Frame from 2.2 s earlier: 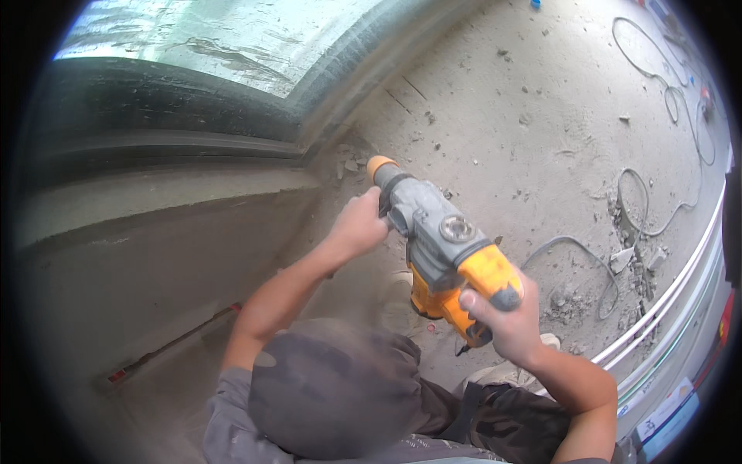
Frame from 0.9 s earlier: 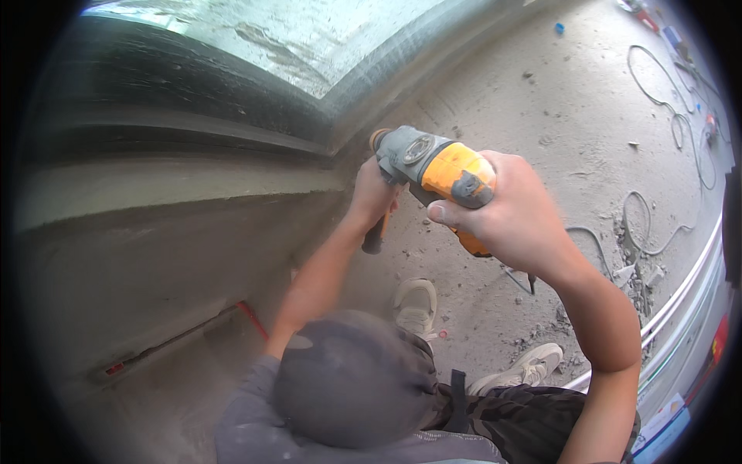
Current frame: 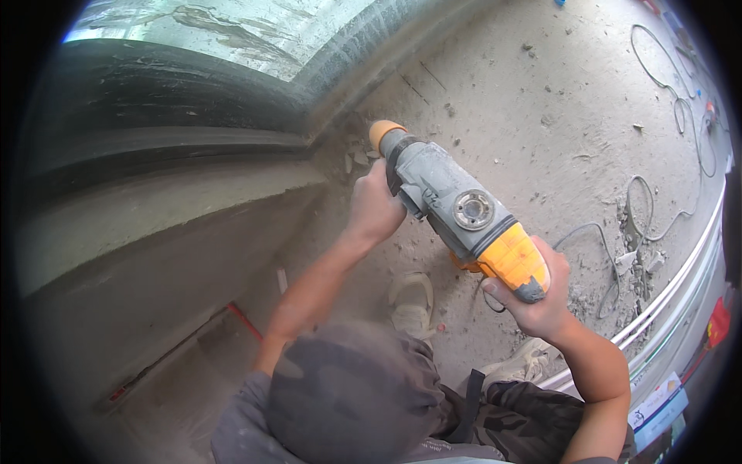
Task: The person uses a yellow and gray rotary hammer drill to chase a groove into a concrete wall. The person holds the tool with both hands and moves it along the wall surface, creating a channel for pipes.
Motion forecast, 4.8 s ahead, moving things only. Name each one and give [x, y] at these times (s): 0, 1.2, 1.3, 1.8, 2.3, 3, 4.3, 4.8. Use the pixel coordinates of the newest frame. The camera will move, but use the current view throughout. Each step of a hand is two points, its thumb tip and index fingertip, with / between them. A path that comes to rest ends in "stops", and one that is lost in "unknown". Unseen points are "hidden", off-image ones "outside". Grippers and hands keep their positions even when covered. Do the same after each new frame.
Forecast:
yellow and gray rotary hammer drill: [458, 218] [454, 253] [450, 253] [441, 253] [430, 263] [416, 264] [387, 259] [393, 255]
left hand: [414, 184]/[399, 174] [396, 216]/[384, 205] [390, 216]/[378, 205] [380, 212]/[363, 196] [375, 219]/[362, 207] [367, 217]/[355, 202] [332, 205]/[329, 189] [341, 202]/[337, 187]
right hand: [485, 284]/[500, 254] [495, 307]/[498, 281] [491, 304]/[491, 279] [487, 293]/[478, 286] [472, 297]/[465, 289] [453, 302]/[447, 296] [408, 307]/[404, 298] [420, 300]/[417, 291]

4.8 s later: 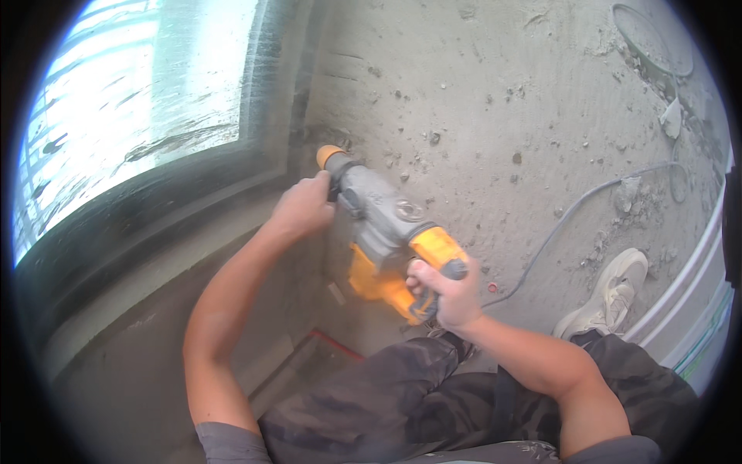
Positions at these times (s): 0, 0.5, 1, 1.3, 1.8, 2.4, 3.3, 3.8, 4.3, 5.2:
yellow and gray rotary hammer drill: [386, 230] [406, 235] [404, 234] [392, 228] [411, 217] [440, 200] [425, 210] [414, 210] [409, 207] [409, 216]
left hand: [327, 203]/[321, 192] [337, 215]/[331, 203] [339, 213]/[331, 200] [329, 204]/[322, 192] [351, 200]/[339, 187] [366, 199]/[353, 180] [352, 198]/[351, 190] [337, 201]/[337, 188] stops
right hand: [418, 266]/[418, 257] [454, 273]/[451, 264] [449, 274]/[445, 268] [434, 269]/[432, 259] [459, 250]/[457, 241] [499, 219]/[493, 214] [487, 232]/[482, 235] [468, 233]/[466, 232] [461, 236]/[460, 232] [460, 240]/[458, 240]

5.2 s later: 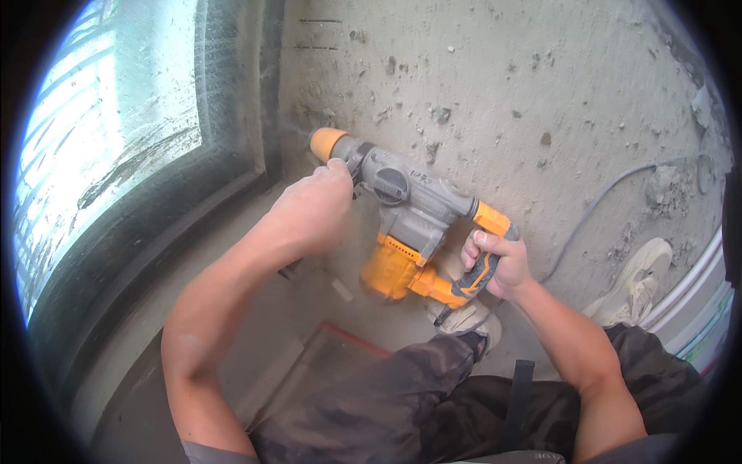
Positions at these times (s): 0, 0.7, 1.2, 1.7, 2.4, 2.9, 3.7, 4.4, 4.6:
yellow and gray rotary hammer drill: [417, 211] [405, 205] [433, 228] [422, 226] [406, 210] [427, 142] [453, 182] [420, 179] [417, 184]
left hand: [330, 202]/[330, 186] [317, 199]/[313, 175] [331, 213]/[330, 188] [322, 212]/[322, 189] [311, 201]/[317, 179] [329, 177]/[330, 147] [369, 214]/[362, 191] [338, 201]/[335, 184] [338, 200]/[337, 179]
right hand: [478, 234]/[475, 232] [461, 236]/[460, 224] [490, 294]/[491, 266] [477, 271]/[474, 254] [458, 252]/[457, 240] [490, 146]/[488, 135] [525, 204]/[520, 188] [478, 198]/[471, 183] [479, 208]/[475, 191]

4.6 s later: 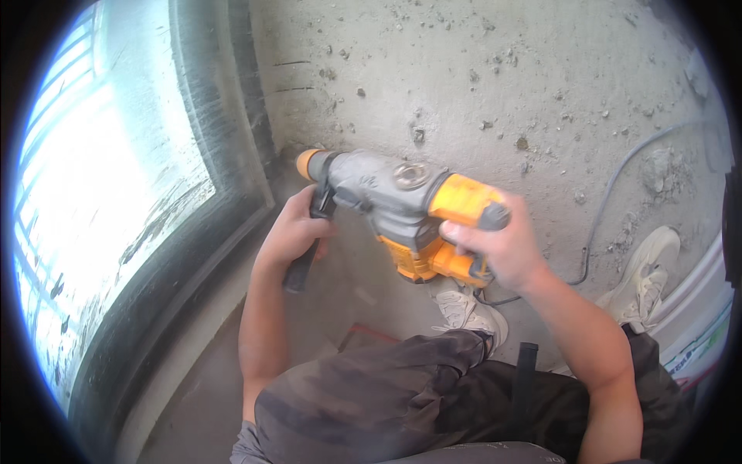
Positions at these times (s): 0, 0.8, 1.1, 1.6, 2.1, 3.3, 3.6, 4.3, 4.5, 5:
yellow and gray rotary hammer drill: [400, 206] [443, 200] [432, 197] [402, 205] [421, 227] [414, 228] [419, 229] [412, 219] [410, 213] [439, 210]
left hand: [336, 226]/[335, 206] [358, 229]/[355, 201] [353, 226]/[349, 200] [333, 218]/[330, 203] [339, 233]/[336, 210] [326, 237]/[319, 215] [328, 239]/[324, 214] [325, 234]/[320, 209] [325, 226]/[319, 202] [354, 236]/[340, 216]
right hand: [451, 227]/[451, 208] [505, 220]/[501, 205] [495, 214]/[492, 201] [458, 226]/[456, 212] [483, 244]/[480, 238] [468, 246]/[465, 235] [474, 248]/[470, 237] [467, 237]/[464, 228] [463, 230]/[461, 222] [496, 222]/[491, 209]

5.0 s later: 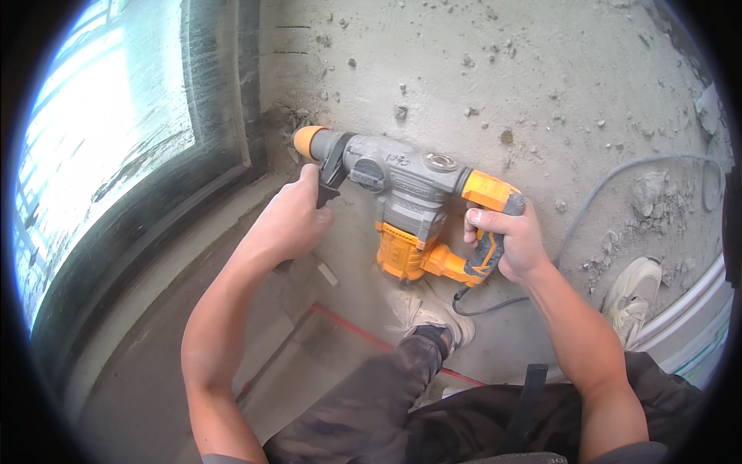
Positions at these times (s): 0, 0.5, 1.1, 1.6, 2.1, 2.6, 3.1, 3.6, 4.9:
yellow and gray rotary hammer drill: [413, 194] [402, 194] [379, 187] [401, 202] [365, 211] [358, 193] [377, 235] [394, 215] [406, 187]
left hand: [321, 208]/[311, 185] [310, 204]/[300, 182] [295, 196]/[288, 171] [315, 216]/[305, 193] [307, 193]/[296, 178] [287, 179]/[284, 167] [299, 226]/[294, 213] [307, 218]/[297, 196] [304, 212]/[292, 163]
right hand: [471, 215]/[467, 201] [464, 213]/[462, 204] [433, 206]/[432, 193] [461, 244]/[463, 219] [385, 276]/[396, 243] [395, 229]/[398, 214] [415, 277]/[421, 259] [451, 244]/[452, 228] [467, 211]/[464, 197]

